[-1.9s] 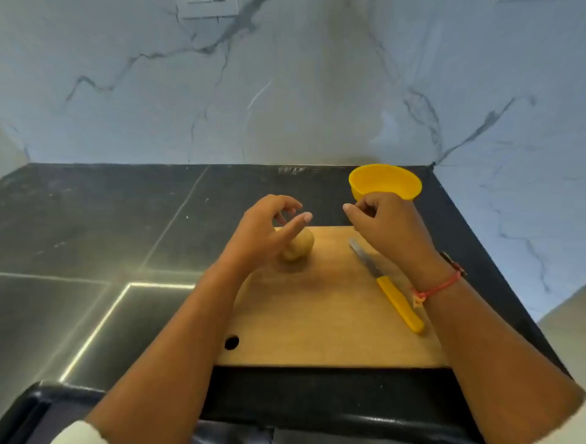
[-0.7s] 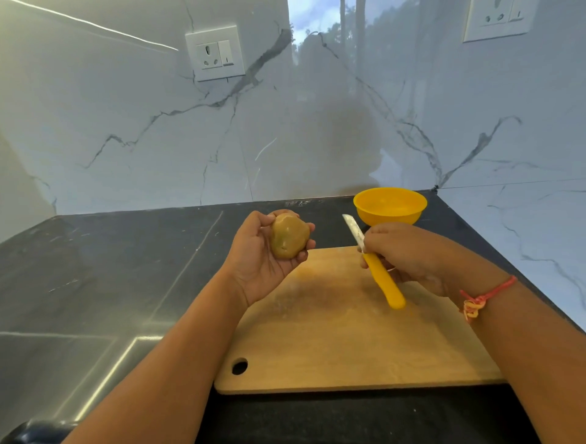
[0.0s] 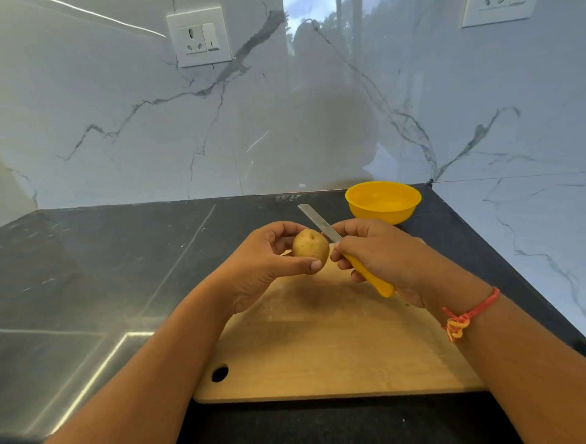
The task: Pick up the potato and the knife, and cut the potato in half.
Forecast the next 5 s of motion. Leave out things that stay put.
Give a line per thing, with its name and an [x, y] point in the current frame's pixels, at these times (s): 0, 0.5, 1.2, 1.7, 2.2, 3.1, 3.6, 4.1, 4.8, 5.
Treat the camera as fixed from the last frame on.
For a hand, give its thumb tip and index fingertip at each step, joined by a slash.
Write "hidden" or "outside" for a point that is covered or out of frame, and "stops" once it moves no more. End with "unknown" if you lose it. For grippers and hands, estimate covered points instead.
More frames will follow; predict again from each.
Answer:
brown potato: [310, 248] [305, 261] stops
yellow-handled knife: [345, 250] [333, 254] [335, 255] [331, 269] [330, 270] [321, 262] [318, 259] [317, 258] [316, 267] [317, 268]
left hand: [320, 264]/[311, 232] [320, 272]/[311, 244] [310, 275]/[296, 246] [310, 273]/[297, 248] [309, 272]/[297, 249] [305, 271]/[297, 253] [305, 273]/[298, 254] [305, 274]/[299, 255] [306, 271]/[300, 253] [308, 267]/[299, 251]
right hand: [335, 243]/[320, 235] [330, 253]/[316, 232] [332, 255]/[325, 270] [327, 264]/[333, 282] [325, 267]/[329, 277] [330, 275]/[329, 269] [327, 279]/[327, 266] [327, 284]/[327, 272] [331, 284]/[329, 275] [331, 283]/[329, 277]

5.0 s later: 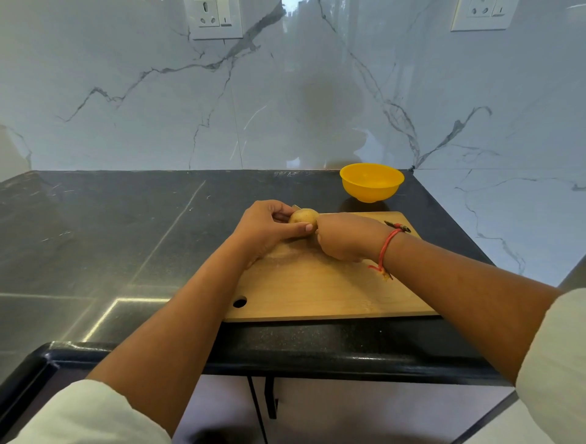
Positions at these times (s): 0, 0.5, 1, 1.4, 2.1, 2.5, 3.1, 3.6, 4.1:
yellow-handled knife: [317, 228] [321, 225] [330, 233] [321, 226] [332, 234] [321, 230] [334, 240] [341, 240] [354, 215]
left hand: [310, 227]/[301, 216] [309, 228]/[299, 217] [311, 229]/[300, 216] [309, 230]/[300, 215] [310, 230]/[299, 216] [311, 229]/[300, 215] [310, 230]/[300, 215] [309, 229]/[298, 215] [300, 234]/[294, 209]
right hand: [327, 241]/[325, 238] [319, 230]/[329, 245] [328, 243]/[333, 248] [320, 237]/[325, 242] [332, 244]/[341, 252] [326, 241]/[329, 246] [335, 248]/[339, 250] [349, 252]/[349, 252] [353, 220]/[361, 232]

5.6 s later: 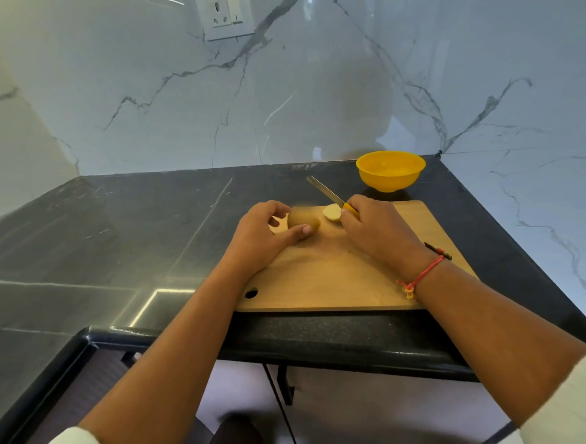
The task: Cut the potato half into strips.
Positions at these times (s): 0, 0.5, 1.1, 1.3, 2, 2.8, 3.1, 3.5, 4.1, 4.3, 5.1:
yellow-handled knife: [343, 204] [343, 206] [344, 207] [342, 208] [332, 229] [326, 227] [321, 223] [316, 219] [322, 229] [322, 228] [316, 228]
right hand: [342, 207]/[343, 216] [341, 207]/[342, 216] [340, 206]/[341, 213] [339, 209]/[339, 215] [327, 226]/[331, 227] [323, 223]/[327, 229] [322, 224]/[324, 219] [313, 222]/[320, 221] [323, 227]/[327, 230] [321, 226]/[327, 229] [317, 228]/[322, 227]

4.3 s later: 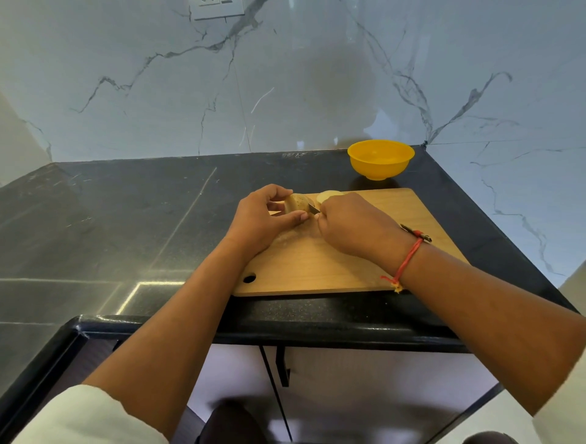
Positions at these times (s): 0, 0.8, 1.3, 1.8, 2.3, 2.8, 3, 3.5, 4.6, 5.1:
brown potato: [296, 205] [298, 205] [297, 204] [294, 204] [290, 208] [285, 207] [283, 207] [312, 216] [334, 227] [334, 226]
yellow-handled knife: [318, 213] [311, 213] [323, 220] [336, 226] [363, 190] [316, 187] [310, 186] [340, 190] [357, 209] [372, 226]
round potato slice: [330, 196] [330, 196] [330, 196] [330, 196] [330, 196] [302, 192] [294, 193] hidden [298, 194] [298, 194]
round potato slice: hidden hidden [315, 202] [315, 202] [327, 207] [307, 201] [303, 201] hidden [302, 199] [302, 199]
left hand: [306, 214]/[294, 194] [308, 213]/[295, 197] [308, 211]/[293, 196] [303, 208]/[290, 191] [300, 216]/[289, 188] [298, 216]/[289, 187] [297, 214]/[288, 187] [337, 228]/[319, 188] [341, 235]/[324, 215] [349, 224]/[329, 212]
right hand: [317, 212]/[322, 215] [312, 214]/[316, 213] [326, 221]/[328, 222] [341, 225]/[338, 229] [336, 202]/[357, 204] [299, 203]/[312, 196] [296, 201]/[302, 192] [332, 196]/[340, 208] [355, 214]/[350, 211] [368, 225]/[370, 231]

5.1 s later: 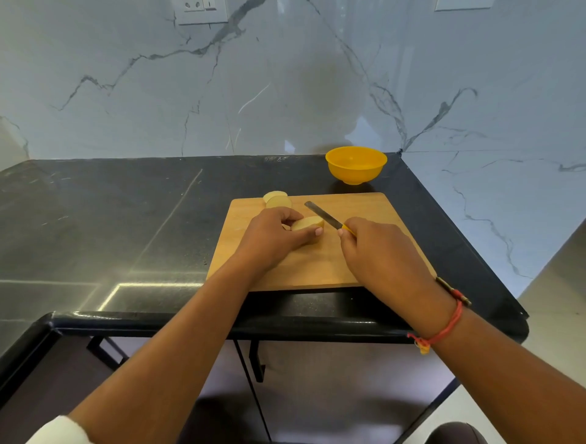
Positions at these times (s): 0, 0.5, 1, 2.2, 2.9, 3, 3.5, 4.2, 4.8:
yellow-handled knife: [342, 227] [337, 231] [340, 229] [340, 235] [340, 234] [340, 234] [337, 232] [333, 230] [329, 225]
left hand: [321, 225]/[304, 214] [316, 225]/[301, 213] [308, 226]/[299, 208] [320, 231]/[306, 208] [324, 225]/[305, 208] stops

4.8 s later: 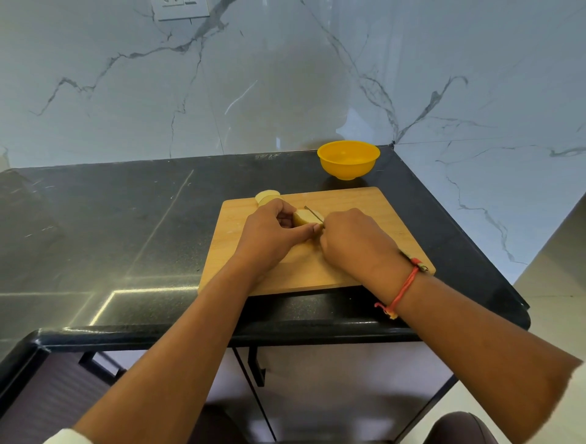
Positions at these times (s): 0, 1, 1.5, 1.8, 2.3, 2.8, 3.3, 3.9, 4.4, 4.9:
yellow-handled knife: [324, 223] [352, 238] [335, 228] [332, 226] [324, 228] [315, 223] [319, 231] [333, 244] [343, 245] [320, 225]
left hand: [318, 224]/[299, 212] [312, 224]/[295, 207] [313, 226]/[295, 207] [313, 225]/[294, 207] [312, 226]/[295, 209] [310, 225]/[296, 211] [312, 225]/[294, 210] [311, 224]/[295, 210] [309, 226]/[294, 209] [305, 223]/[293, 206]
right hand: [322, 227]/[325, 228] [351, 236]/[353, 250] [330, 223]/[329, 230] [328, 221]/[328, 227] [320, 225]/[323, 231] [311, 223]/[318, 225] [319, 233]/[324, 233] [337, 247]/[336, 250] [338, 243]/[342, 254] [317, 221]/[322, 224]

